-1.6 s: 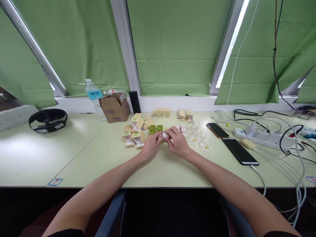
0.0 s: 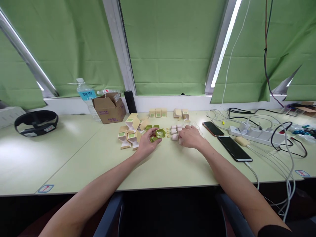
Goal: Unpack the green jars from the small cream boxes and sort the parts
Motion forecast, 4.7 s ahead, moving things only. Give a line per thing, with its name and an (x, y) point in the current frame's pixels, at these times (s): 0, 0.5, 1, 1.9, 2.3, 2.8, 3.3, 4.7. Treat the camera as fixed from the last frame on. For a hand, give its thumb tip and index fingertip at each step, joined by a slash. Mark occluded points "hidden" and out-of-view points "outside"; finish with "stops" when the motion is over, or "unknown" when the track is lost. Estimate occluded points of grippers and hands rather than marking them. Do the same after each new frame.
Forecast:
green square jar: (160, 134) (161, 134) (164, 133) (163, 135) (163, 136) (164, 134) (159, 137) (153, 135)
small gold clip: hidden hidden hidden (159, 135) (159, 137) (161, 133) (163, 134) (168, 138)
left hand: (163, 140)/(160, 129) (162, 139)/(160, 129) (163, 140)/(161, 127) (157, 136)/(160, 137) (158, 137)/(160, 139) (161, 139)/(161, 130) (165, 143)/(164, 133) (156, 139)/(156, 131)
right hand: (184, 140)/(183, 140) (172, 134)/(168, 126) (164, 139)/(161, 129) (163, 141)/(162, 131) (161, 143)/(161, 132) (164, 139)/(162, 130) (166, 138)/(162, 137) (171, 139)/(169, 141)

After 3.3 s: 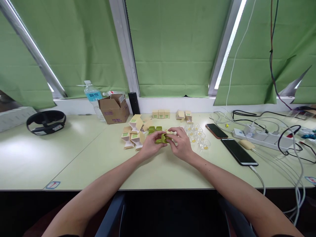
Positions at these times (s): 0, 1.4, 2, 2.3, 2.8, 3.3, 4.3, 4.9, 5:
green square jar: (161, 138) (156, 136) (160, 144) (160, 145) stops
small gold clip: (165, 135) (171, 139) (171, 140) (171, 139) (171, 140) (172, 141) (172, 141) (172, 141) hidden
left hand: (167, 144)/(167, 134) (158, 140)/(159, 132) (160, 148)/(161, 142) (160, 150)/(160, 143) (159, 152)/(158, 145) (159, 142)/(157, 137) (167, 118)/(168, 110) (171, 116)/(172, 107) (171, 115)/(169, 105)
right hand: (169, 139)/(164, 138) (173, 141)/(171, 142) (174, 140)/(172, 142) (174, 139)/(173, 141) (165, 151)/(170, 155) (159, 173)/(167, 172) (157, 175)/(165, 172) (159, 166)/(164, 164) (164, 148)/(165, 148)

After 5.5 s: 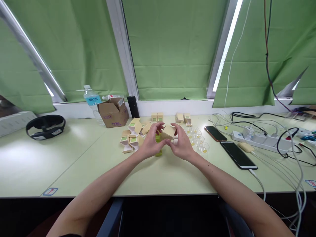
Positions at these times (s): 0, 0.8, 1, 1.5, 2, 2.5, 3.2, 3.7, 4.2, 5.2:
small cream box with green label: (168, 132) (168, 142) (172, 148) (171, 155) (169, 150) (165, 146) (166, 144) (163, 143) (164, 142) (160, 140)
left hand: (169, 139)/(164, 124) (168, 151)/(164, 140) (171, 157)/(168, 144) (156, 154)/(167, 142) (169, 159)/(169, 143) (163, 152)/(167, 140) (162, 149)/(170, 140) (163, 147)/(165, 137) (162, 146)/(167, 137) (158, 144)/(166, 133)
right hand: (167, 140)/(170, 125) (171, 150)/(168, 135) (173, 155)/(171, 142) (177, 140)/(175, 142) (171, 159)/(167, 142) (175, 145)/(167, 134) (171, 151)/(166, 133) (177, 139)/(177, 128) (180, 140)/(171, 142) (172, 138)/(174, 141)

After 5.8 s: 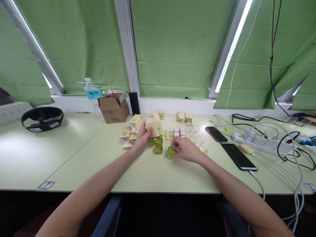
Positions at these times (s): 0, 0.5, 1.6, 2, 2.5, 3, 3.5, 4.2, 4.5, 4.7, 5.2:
small cream box with green label: (154, 128) (168, 137) (169, 134) (168, 134) (169, 134) (169, 134) (168, 135) (167, 136) (167, 136) (169, 133) (169, 134)
left hand: (152, 126)/(152, 120) (160, 133)/(164, 128) (166, 145)/(165, 129) (164, 147)/(165, 129) (168, 147)/(165, 130) (166, 145)/(165, 130) (164, 148)/(164, 132) (162, 149)/(165, 132) (162, 149)/(165, 131) (163, 150)/(165, 131) (168, 144)/(166, 130)
right hand: (175, 148)/(175, 150) (171, 139)/(167, 133) (170, 138)/(173, 129) (169, 140)/(173, 129) (173, 134)/(176, 128) (171, 137)/(175, 128) (168, 140)/(174, 129) (168, 141)/(170, 130) (167, 141)/(169, 131) (171, 136)/(171, 130) (173, 133)/(173, 129)

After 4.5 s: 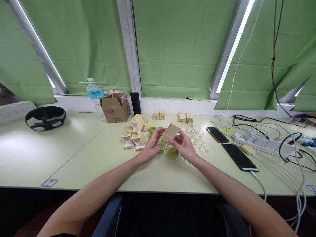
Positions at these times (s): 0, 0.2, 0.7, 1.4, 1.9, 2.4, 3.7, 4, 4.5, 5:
small cream box with green label: (168, 136) (170, 133) (170, 134) (170, 137) (173, 140) (165, 133) (172, 120) (171, 119) (173, 117) (172, 116)
left hand: (163, 148)/(166, 131) (164, 149)/(166, 130) (169, 144)/(167, 130) (171, 149)/(167, 130) (171, 143)/(168, 143) (163, 134)/(161, 134) (174, 113)/(172, 112) (172, 120)/(170, 116) (176, 122)/(174, 118) (175, 127)/(176, 121)
right hand: (168, 141)/(170, 131) (172, 136)/(172, 130) (174, 133)/(174, 129) (175, 132)/(175, 133) (171, 138)/(176, 135) (177, 133)/(175, 135) (171, 146)/(170, 148) (169, 147)/(168, 149) stops

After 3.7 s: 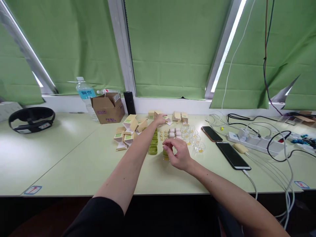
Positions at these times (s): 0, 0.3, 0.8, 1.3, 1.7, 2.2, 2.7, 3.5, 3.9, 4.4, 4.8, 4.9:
green square jar with white inner pot: (166, 155) (166, 155) (166, 155) (166, 155) (166, 155) (166, 155) (164, 151) (155, 141) (155, 142) stops
clear plastic jar cover: (167, 158) (167, 158) (167, 158) (167, 158) (167, 158) (167, 158) (165, 156) (168, 151) (189, 144) (189, 151) hidden hidden
left hand: (168, 113)/(167, 111) (167, 119)/(166, 116) (171, 121)/(169, 118) (170, 127)/(171, 120) (169, 126)/(167, 119) (159, 132)/(164, 130) (163, 148)/(163, 147) (157, 135)/(151, 137) (157, 135)/(152, 138) (158, 136)/(154, 139) (159, 138)/(156, 142) (160, 138)/(157, 142)
right hand: (164, 146)/(163, 148) (162, 148)/(161, 150) (162, 148)/(160, 149) (161, 149)/(159, 149) (161, 150)/(159, 151) (172, 139)/(173, 140) (167, 157)/(166, 149) (171, 154)/(166, 142) (191, 148)/(187, 141) (184, 132)/(181, 127) (161, 147)/(155, 142) (161, 147)/(155, 142)

